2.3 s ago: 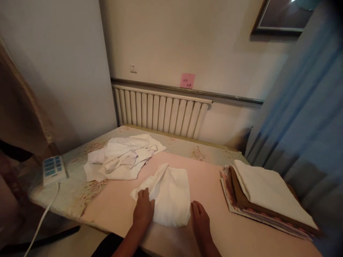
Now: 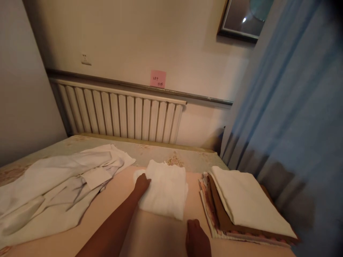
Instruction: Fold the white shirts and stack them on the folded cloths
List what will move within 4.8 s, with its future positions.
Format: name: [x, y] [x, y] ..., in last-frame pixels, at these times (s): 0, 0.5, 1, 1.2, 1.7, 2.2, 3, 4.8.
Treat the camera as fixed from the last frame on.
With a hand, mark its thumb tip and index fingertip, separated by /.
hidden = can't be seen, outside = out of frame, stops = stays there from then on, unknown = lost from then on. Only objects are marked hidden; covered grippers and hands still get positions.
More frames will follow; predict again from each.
white shirt with ties: [165, 189] [165, 191] [162, 228] [163, 232] [162, 244] outside outside outside
left hand: [149, 179]/[147, 178] [159, 185]/[161, 181] outside outside/[139, 253] outside outside outside outside

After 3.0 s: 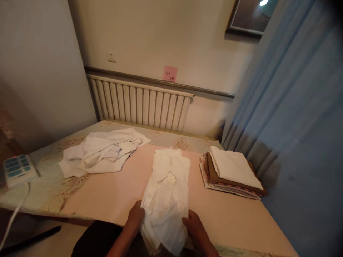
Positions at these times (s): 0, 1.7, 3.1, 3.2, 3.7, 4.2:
left hand: [142, 212]/[146, 204] [146, 256]/[137, 229] [148, 229]/[149, 226] [146, 230]/[149, 227] [159, 233]/[162, 226] [175, 229]/[178, 234]
right hand: [183, 217]/[181, 217] [189, 233]/[190, 236] [189, 233]/[191, 236] [189, 233]/[190, 236] [189, 233]/[190, 235] [191, 228]/[191, 223]

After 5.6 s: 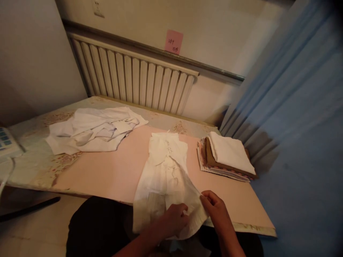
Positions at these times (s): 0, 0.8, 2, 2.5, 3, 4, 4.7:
white shirt with ties: [167, 183] [166, 183] [166, 182] [164, 181] [163, 181] [163, 177] [164, 169]
left hand: [186, 215]/[191, 214] [171, 221]/[174, 214] [184, 210]/[188, 199] [182, 224]/[185, 223] [165, 225]/[164, 231] [146, 166]/[145, 160] [148, 156]/[150, 153]
right hand: [201, 196]/[201, 201] [199, 203]/[202, 210] [195, 209]/[199, 215] [178, 219]/[176, 222] [185, 193]/[183, 186] [191, 177]/[187, 169] [189, 165]/[186, 160]

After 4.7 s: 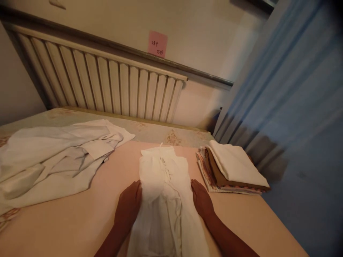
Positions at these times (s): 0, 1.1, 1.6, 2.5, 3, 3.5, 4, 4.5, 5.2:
white shirt with ties: [165, 203] [165, 197] [167, 190] [163, 202] [165, 195] [165, 193] [165, 192] [164, 192] [161, 193]
left hand: [140, 189]/[143, 183] [141, 192]/[142, 184] [140, 193]/[142, 184] [140, 195]/[144, 187] [139, 197]/[144, 190] [141, 198]/[145, 190] [140, 199]/[145, 193] [141, 200]/[146, 193] [142, 201]/[147, 192]
right hand: [195, 189]/[190, 182] [179, 157]/[177, 155] [171, 149]/[174, 150] [171, 177]/[168, 172] [160, 154]/[157, 150] [152, 154]/[152, 151] [162, 158]/[164, 155] [153, 152]/[154, 149] [154, 146]/[154, 146]

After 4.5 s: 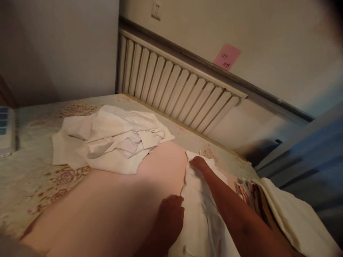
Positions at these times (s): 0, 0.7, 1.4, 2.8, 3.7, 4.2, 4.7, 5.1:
white shirt with ties: [199, 211] [198, 211] [198, 216] [208, 248] [204, 225] [200, 222] [206, 224] [207, 225]
left hand: [180, 208]/[184, 203] [180, 210]/[185, 202] [181, 207]/[184, 196] [183, 212]/[190, 202] stops
right hand: [190, 159]/[192, 156] [196, 155]/[194, 154] [186, 169]/[186, 162] outside [225, 223]/[222, 211] [212, 194]/[212, 186] [250, 200]/[243, 193] unknown

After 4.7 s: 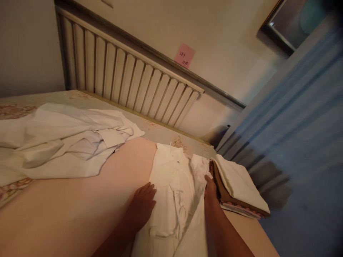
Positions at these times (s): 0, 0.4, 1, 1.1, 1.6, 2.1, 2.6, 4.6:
white shirt with ties: [173, 203] [172, 203] [168, 202] [168, 202] [170, 197] [172, 200] [170, 206] [169, 216]

